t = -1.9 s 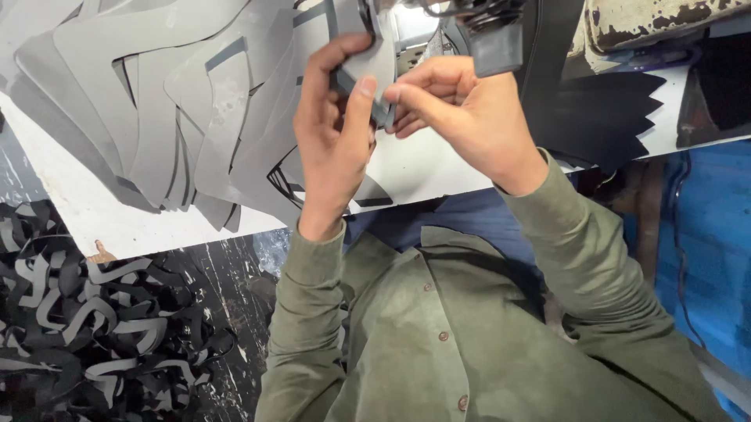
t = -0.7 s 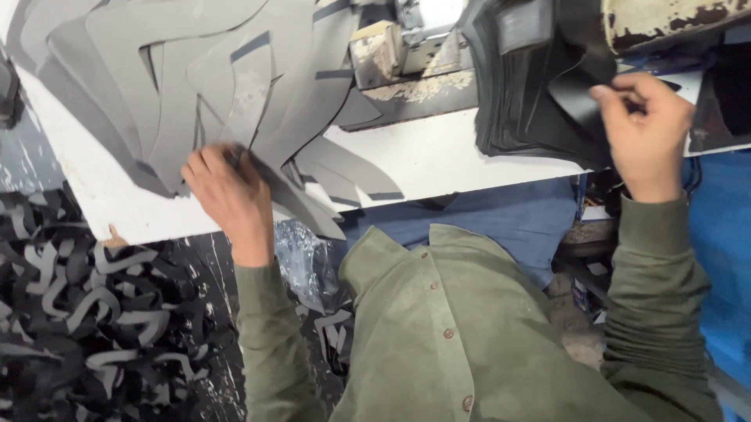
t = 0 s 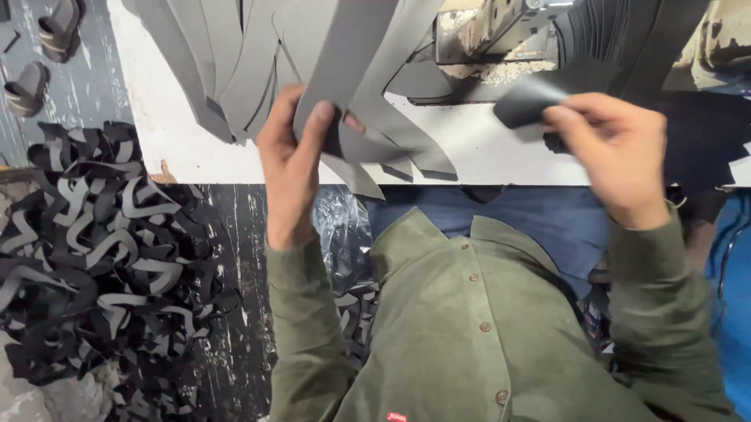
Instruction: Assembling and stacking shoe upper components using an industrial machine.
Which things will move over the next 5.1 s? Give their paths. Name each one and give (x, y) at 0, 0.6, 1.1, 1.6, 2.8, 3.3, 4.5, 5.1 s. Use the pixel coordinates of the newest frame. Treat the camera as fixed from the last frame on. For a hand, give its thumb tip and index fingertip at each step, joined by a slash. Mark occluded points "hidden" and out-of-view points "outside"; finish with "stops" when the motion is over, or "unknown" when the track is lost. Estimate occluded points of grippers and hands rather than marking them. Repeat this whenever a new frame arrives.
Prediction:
grey L-shaped shoe panel: (334, 94) (461, 155) (470, 134) (473, 108) (530, 24) (528, 33) outside hidden
black L-shaped shoe panel: (534, 103) (440, 143) (455, 122) (461, 58) (487, 45) (506, 10) hidden hidden
grey L-shaped shoe panel: hidden (311, 111) (311, 111) (311, 111) (311, 111) (311, 111) (311, 111) (356, 92)
left hand: (328, 107)/(335, 93) (431, 86)/(468, 66) (488, 58)/(495, 33) (487, 41)/outside (490, 51)/(475, 9) (486, 31)/outside outside (365, 116)/(350, 107)
right hand: (557, 115)/(551, 108) (482, 205)/(471, 199) (445, 187)/(445, 184) (464, 154)/(458, 151) (579, 32)/(592, 16) (512, 79)/(505, 77) (618, 87)/(622, 71) (658, 126)/(673, 123)

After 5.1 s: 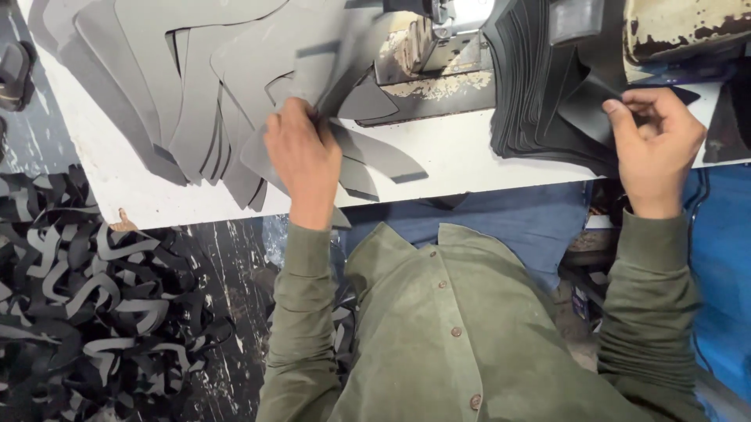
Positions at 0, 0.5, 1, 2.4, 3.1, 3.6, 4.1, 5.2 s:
grey L-shaped shoe panel: (311, 100) (397, 114) (416, 168) (413, 115) (434, 63) (459, 52) (429, 50) outside
black L-shaped shoe panel: (589, 108) (406, 175) (403, 165) (399, 113) (417, 78) (420, 55) (422, 35) hidden
left hand: (323, 122)/(307, 115) (365, 159)/(368, 147) (379, 98)/(422, 87) (426, 24)/(420, 5) (437, 82)/(424, 52) (410, 5)/outside (428, 46)/(411, 2) (404, 13)/outside
right hand: (607, 113)/(620, 109) (413, 152)/(410, 146) (441, 201)/(433, 196) (429, 152)/(421, 147) (473, 57)/(484, 44) (471, 58)/(479, 52) (451, 90)/(445, 85) (578, 109)/(608, 79)

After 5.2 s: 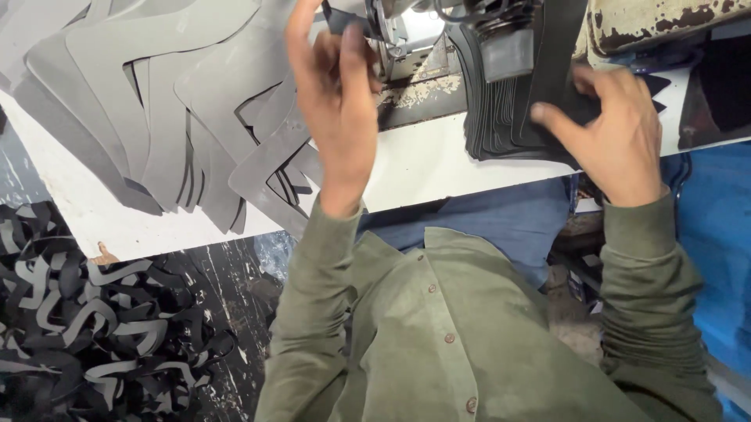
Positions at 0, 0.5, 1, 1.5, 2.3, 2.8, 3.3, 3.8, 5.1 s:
grey L-shaped shoe panel: (250, 170) (269, 164) (352, 138) (381, 191) (362, 167) (369, 152) (374, 122) (402, 74) (374, 73)
black L-shaped shoe panel: (552, 100) (521, 110) (376, 193) (344, 208) (330, 170) (337, 108) (344, 153) (366, 84) (352, 74)
left hand: (348, 39)/(323, 8) (256, 184)/(241, 174) (354, 176)/(357, 162) (365, 115)/(385, 84) (363, 54)/(355, 44) (376, 69)/(359, 40) (394, 147)/(369, 111) (375, 77)/(359, 46) (365, 67)/(354, 38)
right hand: (539, 111)/(565, 78) (555, 107)/(556, 94) (379, 167)/(376, 159) (409, 223)/(402, 217) (380, 199)/(376, 196) (394, 176)/(391, 172) (400, 113)/(419, 105) (450, 72)/(454, 56) (406, 74)/(400, 72)

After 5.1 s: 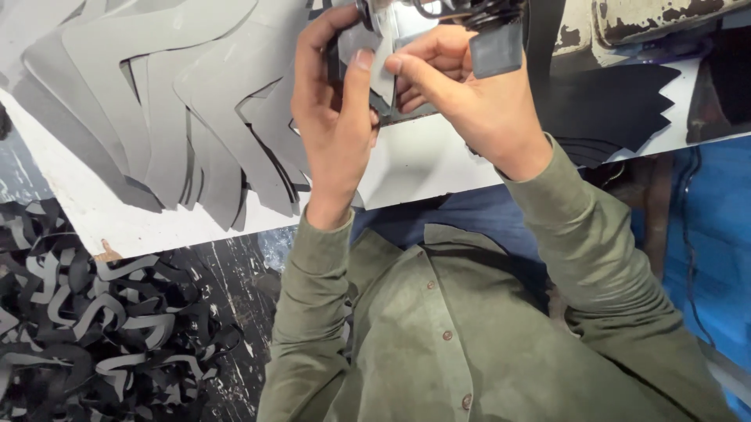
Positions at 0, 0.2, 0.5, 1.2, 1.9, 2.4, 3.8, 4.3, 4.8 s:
grey L-shaped shoe panel: (370, 64) (370, 31) outside (328, 1) hidden hidden hidden hidden hidden
black L-shaped shoe panel: (341, 64) (337, 34) hidden hidden hidden hidden hidden hidden hidden
stack of black shoe panels: (563, 115) (563, 115) (563, 115) (563, 115) (513, 120) (515, 111) (492, 108) (499, 110) (499, 107)
thick bunch of grey shoe panels: hidden hidden hidden hidden hidden hidden (275, 170) (298, 164) (304, 165)
left hand: (361, 59)/(350, 28) (357, 22)/outside outside (305, 6)/outside (249, 115)/(190, 97) (221, 119)/(156, 127) (304, 165)/(203, 125) (326, 165)/(251, 127) (306, 178)/(270, 128)
right hand: (404, 65)/(397, 64) (408, 56)/(398, 59) (451, 79)/(445, 71) (535, 128)/(558, 106) (496, 171)/(533, 99) (490, 154)/(537, 85) (486, 143)/(519, 97) (493, 143)/(520, 94) (493, 143)/(520, 91)

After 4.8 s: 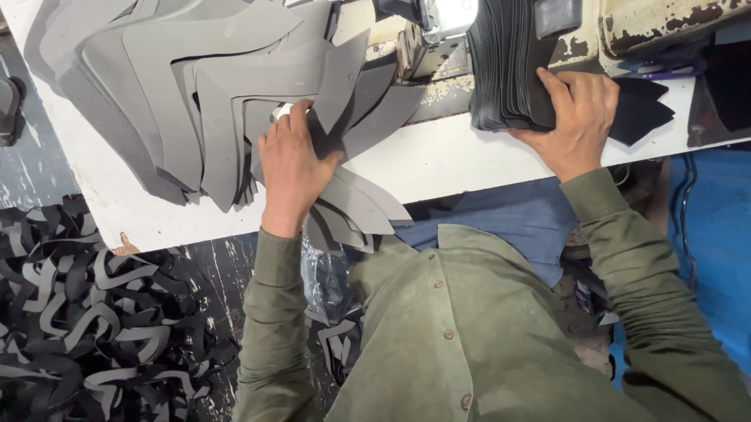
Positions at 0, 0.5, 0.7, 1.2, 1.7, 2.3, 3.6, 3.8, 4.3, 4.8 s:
stack of black shoe panels: (524, 91) (522, 90) (521, 89) (520, 89) (519, 90) (512, 79) (503, 93) stops
thick bunch of grey shoe panels: (334, 141) (340, 148) (338, 145) (186, 95) (100, 63) (171, 96) hidden hidden hidden hidden
thin bunch of grey shoe panels: hidden hidden hidden (278, 137) (278, 137) (278, 137) (278, 137) (278, 137) (310, 141) (408, 214)
left hand: (335, 155)/(307, 101) (341, 160)/(317, 104) (343, 162)/(319, 108) (220, 114)/(170, 25) (92, 27)/outside (144, 66)/(118, 68) (323, 166)/(300, 151) (296, 158)/(283, 163) (290, 156)/(283, 156) (310, 167)/(303, 165)
right hand: (514, 131)/(543, 78) (510, 127)/(544, 76) (509, 128)/(543, 76) (506, 127)/(540, 76) (505, 129)/(540, 77) (506, 120)/(541, 78) (456, 162)/(509, 81) (363, 220)/(372, 156) (363, 177)/(356, 149) (459, 273)/(440, 225)

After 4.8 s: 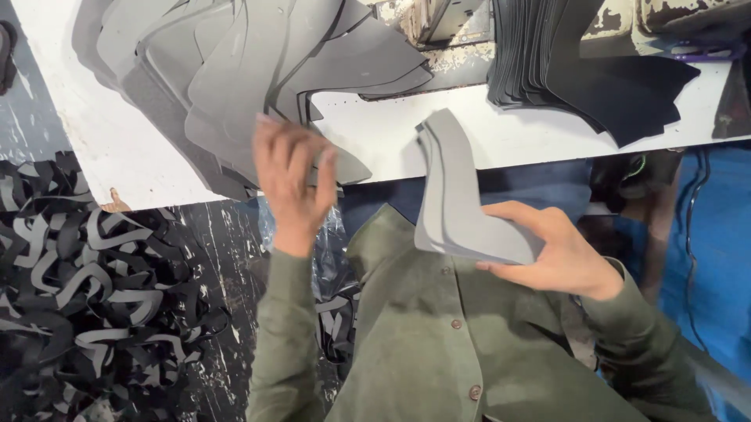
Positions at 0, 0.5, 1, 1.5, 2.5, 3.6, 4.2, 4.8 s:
thin bunch of grey shoe panels: (455, 217) (347, 160) (292, 109) (280, 114) stops
grey L-shaped shoe panel: hidden hidden hidden (281, 112) (411, 180) (398, 117) (402, 100) (427, 70)
black L-shaped shoe panel: (575, 76) (575, 76) (586, 54) (574, 73) (392, 185) (378, 81) (377, 87) (396, 49)
left hand: (332, 153)/(324, 150) (326, 210)/(298, 181) (316, 127)/(270, 105) (269, 121)/(257, 102) (385, 90)/(423, 77) (407, 8)/outside (427, 25)/outside (436, 11)/outside
right hand: (483, 272)/(466, 222) (391, 273)/(389, 196) (579, 90)/(597, 78) (595, 72)/(592, 84) (438, 208)/(439, 210) (400, 160)/(399, 156) (425, 131)/(422, 120) (449, 98)/(451, 83)

